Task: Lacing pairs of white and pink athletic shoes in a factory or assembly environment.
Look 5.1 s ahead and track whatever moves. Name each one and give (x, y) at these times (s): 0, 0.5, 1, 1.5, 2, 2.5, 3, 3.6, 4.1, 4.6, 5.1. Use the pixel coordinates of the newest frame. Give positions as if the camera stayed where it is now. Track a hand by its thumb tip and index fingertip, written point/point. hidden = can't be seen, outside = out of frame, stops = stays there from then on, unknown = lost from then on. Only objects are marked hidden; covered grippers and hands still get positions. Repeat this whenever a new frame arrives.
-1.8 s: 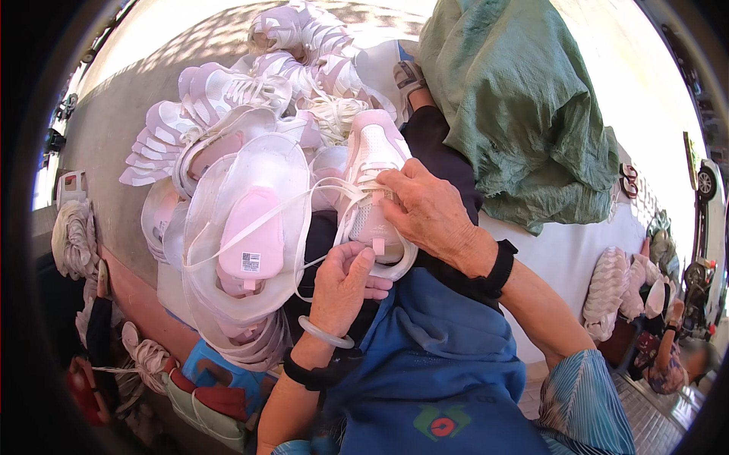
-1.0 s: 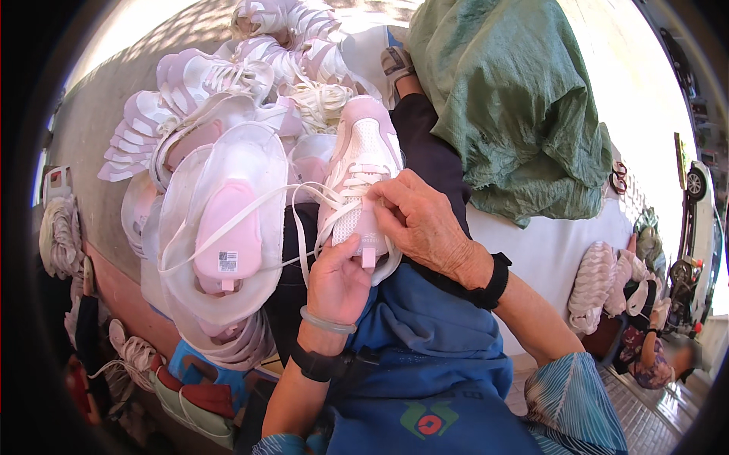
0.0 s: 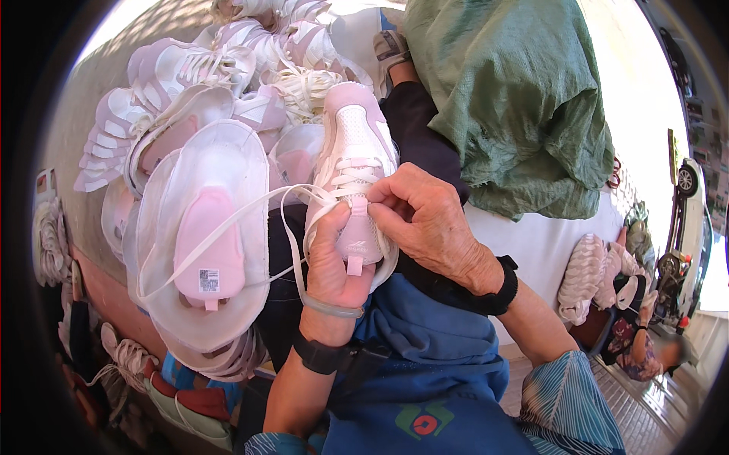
white and pink laced shoe upper: (353, 182) (351, 187) (354, 188) (359, 198) (360, 204) (359, 204) (361, 206) (353, 200) (356, 200) (351, 194) (351, 190)
white shoelace: (351, 184) (349, 188) (359, 211) (347, 168) (355, 195) (354, 192) (369, 208) (349, 191) (351, 186) (350, 184) (350, 173)
left hand: (341, 203)/(356, 184) (343, 229)/(346, 198) (346, 223)/(353, 199) (331, 263)/(343, 246) (279, 263)/(272, 255) (288, 284)/(285, 273) unknown
right hand: (375, 210)/(374, 199) (429, 186)/(430, 179) (416, 237)/(408, 244) (542, 227)/(541, 228) (427, 223)/(418, 208) (404, 229)/(394, 223) (407, 217)/(401, 211) (377, 208)/(379, 202) (391, 207)/(394, 206) (383, 232)/(397, 220) (378, 223)/(381, 209)

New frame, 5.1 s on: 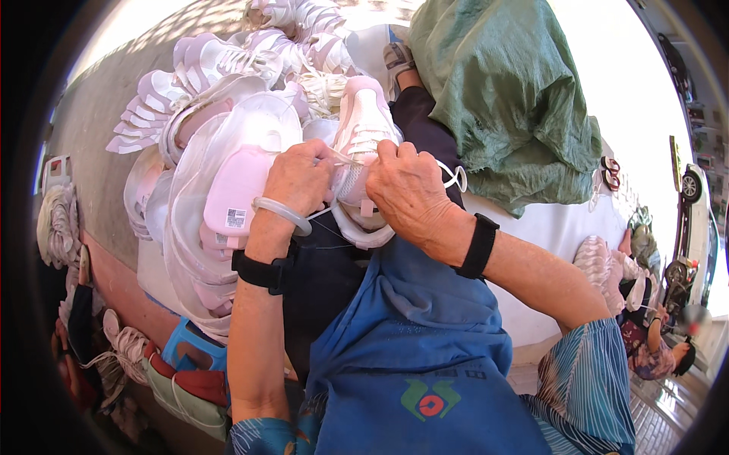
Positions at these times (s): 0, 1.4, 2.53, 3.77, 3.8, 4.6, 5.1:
white shoelace: (364, 143) (365, 140) (370, 150) (373, 156) (370, 156) (367, 155) (368, 150)
left hand: (329, 160)/(328, 167) (334, 182)/(337, 162) (342, 221)/(359, 232) (263, 203)/(257, 231) (296, 207)/(280, 233) (318, 193)/(316, 190) (314, 165)/(309, 160)
right hand: (386, 186)/(389, 173) (350, 178)/(357, 175) (416, 273)/(410, 261) (463, 212)/(457, 209) (464, 214)/(460, 207) (420, 217)/(423, 211) (406, 193)/(414, 192)

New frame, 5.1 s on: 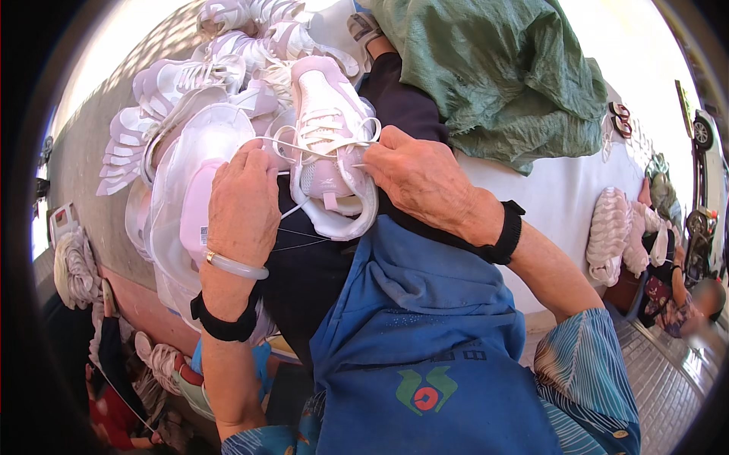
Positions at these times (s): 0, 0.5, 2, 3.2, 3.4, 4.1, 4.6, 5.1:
white and pink laced shoe upper: (331, 148) (327, 149) (328, 135) (329, 142) (328, 141) (331, 153) (330, 156) (346, 144)
white shoelace: (325, 135) (321, 135) (329, 123) (328, 132) (328, 131) (327, 139) (324, 136) (342, 123)
left hand: (271, 165)/(266, 160) (278, 160)/(273, 166) (304, 169)/(296, 147) (299, 182)/(296, 169) (299, 183)/(295, 167) (298, 175)/(291, 162) (303, 155)/(298, 159) (317, 135)/(312, 142)
right hand: (377, 172)/(386, 170) (362, 168)/(369, 163) (342, 183)/(345, 166) (320, 192)/(321, 180) (316, 185)/(321, 177) (380, 117)/(384, 118) outside outside

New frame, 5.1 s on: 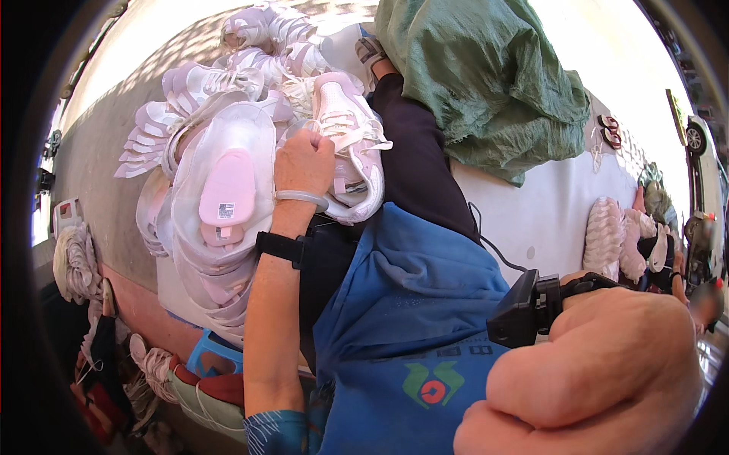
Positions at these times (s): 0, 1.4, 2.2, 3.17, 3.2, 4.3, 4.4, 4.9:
white and pink laced shoe upper: (347, 148) (336, 158) (286, 165) (284, 152) stops
white shoelace: (344, 131) (309, 139) (226, 159) hidden hidden hidden hidden hidden
white and pink unlaced shoe upper: (228, 182) (228, 182) (228, 182) (228, 182) (228, 182) (331, 161) (331, 154) (332, 141)
stack of white and pink shoe uppers: (216, 264) (216, 264) (226, 280) (206, 283) (206, 283) (206, 286) (206, 277) (206, 262)
left hand: (323, 139)/(318, 147) (340, 224)/(327, 200) (186, 259)/(175, 240) (204, 293)/(162, 264) (210, 292)/(167, 260) (268, 327)/(256, 308) (268, 314)/(255, 295) (322, 194)/(303, 145)
right hand: (384, 336)/(394, 363) (373, 191)/(378, 169) (239, 199)/(248, 177) (290, 191)/(278, 164) (313, 166)/(306, 137) (370, 197)/(371, 181) (374, 184)/(367, 166) (364, 173)/(356, 159)

